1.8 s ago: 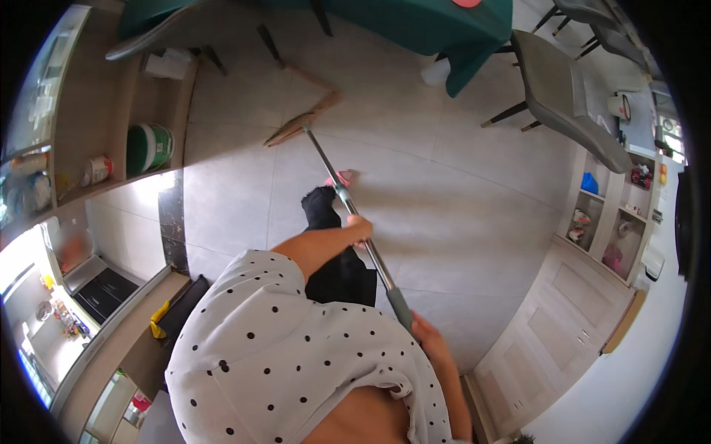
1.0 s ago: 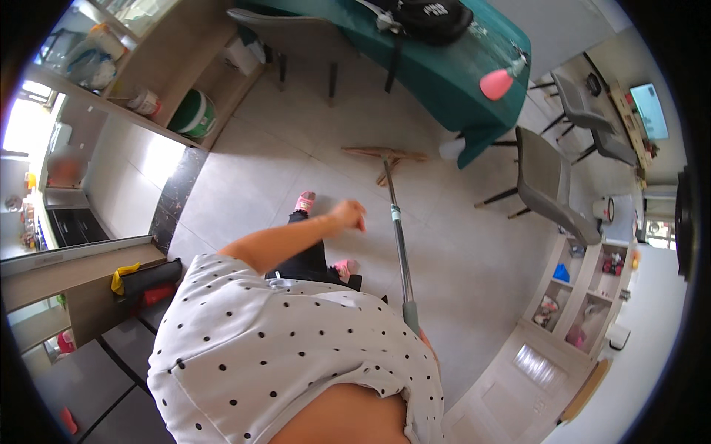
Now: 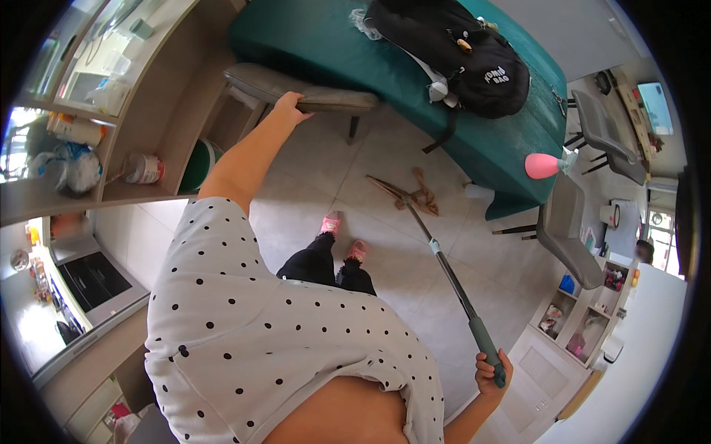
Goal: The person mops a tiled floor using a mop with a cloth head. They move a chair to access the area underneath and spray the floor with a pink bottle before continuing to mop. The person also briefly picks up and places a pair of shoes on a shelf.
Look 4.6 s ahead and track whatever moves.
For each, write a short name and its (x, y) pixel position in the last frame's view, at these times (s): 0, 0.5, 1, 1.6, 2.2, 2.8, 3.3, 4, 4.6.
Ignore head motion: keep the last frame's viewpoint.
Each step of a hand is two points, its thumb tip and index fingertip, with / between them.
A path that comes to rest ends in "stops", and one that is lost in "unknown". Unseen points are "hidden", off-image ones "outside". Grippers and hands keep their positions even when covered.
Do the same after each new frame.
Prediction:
mop with teal grip and brown cloth head: (434, 245) (440, 254) (425, 268) (401, 309) (391, 312) (357, 239) (294, 207) (307, 131) (306, 103)
grey padded chair: (302, 95) (270, 172) (266, 262) (273, 328) (281, 351) (279, 361) stops
left hand: (300, 95)/(297, 100) (243, 206)/(243, 201) (235, 336)/(234, 330) (268, 411)/(264, 404) (301, 429)/(303, 425) (271, 376)/(264, 370) (329, 271)/(337, 266) (321, 201)/(328, 188) (309, 152)/(315, 145)
right hand: (503, 349)/(485, 350) (532, 317)/(519, 309) (540, 281)/(532, 283) (481, 312)/(481, 310) (437, 315)/(439, 319) (439, 256)/(443, 265) (333, 229)/(336, 227) (337, 133)/(336, 137) (329, 107)/(330, 109)

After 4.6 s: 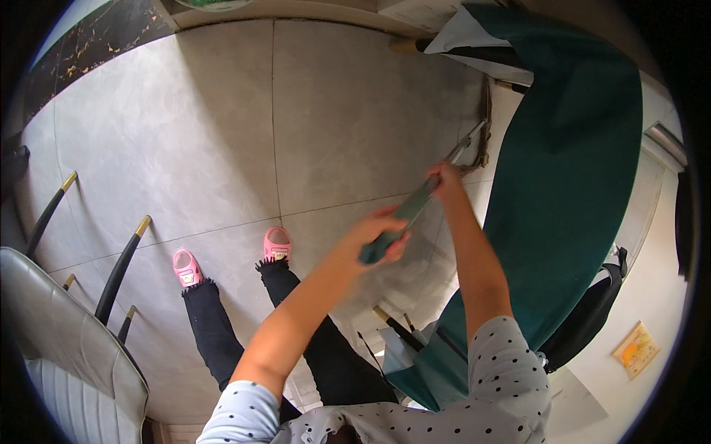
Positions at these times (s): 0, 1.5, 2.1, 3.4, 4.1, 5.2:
mop with teal grip and brown cloth head: (462, 145) (443, 257) (476, 157) (460, 174) (495, 183) (378, 235)
left hand: (401, 226)/(406, 212) (370, 424)/(371, 397) (449, 224)/(444, 227) (337, 323)/(358, 317) (472, 308)/(463, 290) (263, 437)/(274, 412)
right hand: (439, 162)/(439, 168) (430, 289)/(424, 294) (462, 181)/(456, 187) (396, 234)/(388, 253) (481, 228)/(476, 233) (292, 327)/(297, 331)

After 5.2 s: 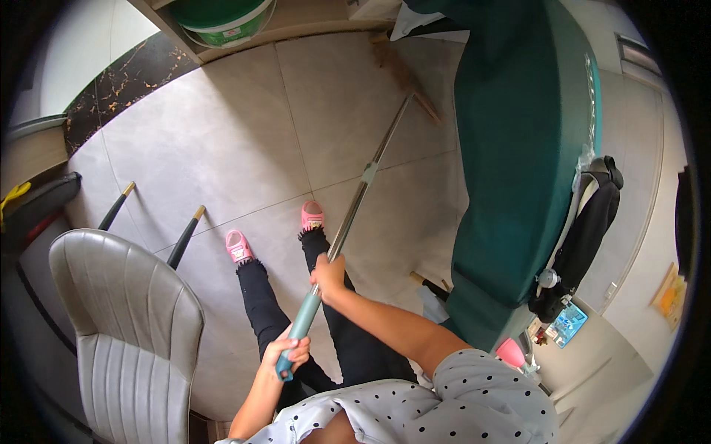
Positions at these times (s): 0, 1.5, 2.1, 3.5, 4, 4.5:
mop with teal grip and brown cloth head: (370, 172) (308, 153) (332, 217) (452, 85) (393, 121) (396, 110)
left hand: (294, 344)/(306, 325) (188, 328)/(203, 323) (343, 410)/(349, 409) (444, 131)/(443, 139) (386, 164)/(382, 169) (384, 149)/(380, 155)
right hand: (320, 257)/(325, 261) (244, 215)/(240, 225) (317, 283)/(321, 294) (559, 260)/(537, 233) (505, 326)/(495, 336) (495, 317)/(490, 338)

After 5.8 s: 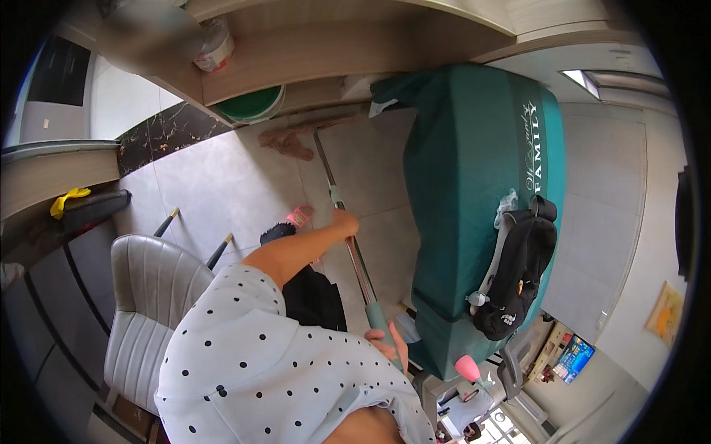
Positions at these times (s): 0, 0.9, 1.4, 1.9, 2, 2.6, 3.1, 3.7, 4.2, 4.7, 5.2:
mop with teal grip and brown cloth head: (336, 194) (369, 145) (354, 172) (356, 176) (356, 189) (297, 228) (278, 209) (315, 223) (383, 218) (344, 192) (356, 209)
left hand: (354, 223)/(352, 221) (402, 151)/(406, 156) (394, 177)/(396, 177) (387, 184)/(388, 186) (385, 200)/(386, 202) (320, 236)/(317, 239) (302, 209)/(303, 210) (330, 233)/(330, 234) (387, 237)/(385, 240) (354, 215)/(347, 217) (358, 231)/(347, 218)
right hand: (398, 325)/(384, 334) (522, 217)/(519, 210) (518, 262)/(520, 248) (491, 281)/(492, 272) (482, 304)/(486, 295) (410, 369)/(419, 355) (400, 310)/(404, 294) (425, 350)/(432, 338) (432, 367)/(443, 358) (395, 367)/(391, 340) (354, 334)/(343, 339)

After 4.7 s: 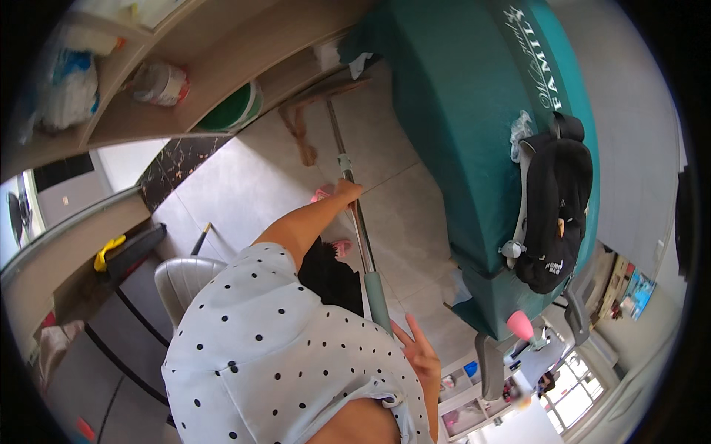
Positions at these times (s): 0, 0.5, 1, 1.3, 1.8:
mop with teal grip and brown cloth head: (345, 164) (359, 179) (364, 289) (347, 325) (292, 242)
left hand: (362, 186)/(355, 189) (376, 200)/(363, 189) (365, 315)/(359, 313) (351, 343)/(342, 339) (305, 250)/(301, 254)
right hand: (405, 351)/(404, 319) (375, 312)/(365, 319) (346, 373)/(340, 371) (338, 392)/(337, 388) (328, 353)/(325, 346)

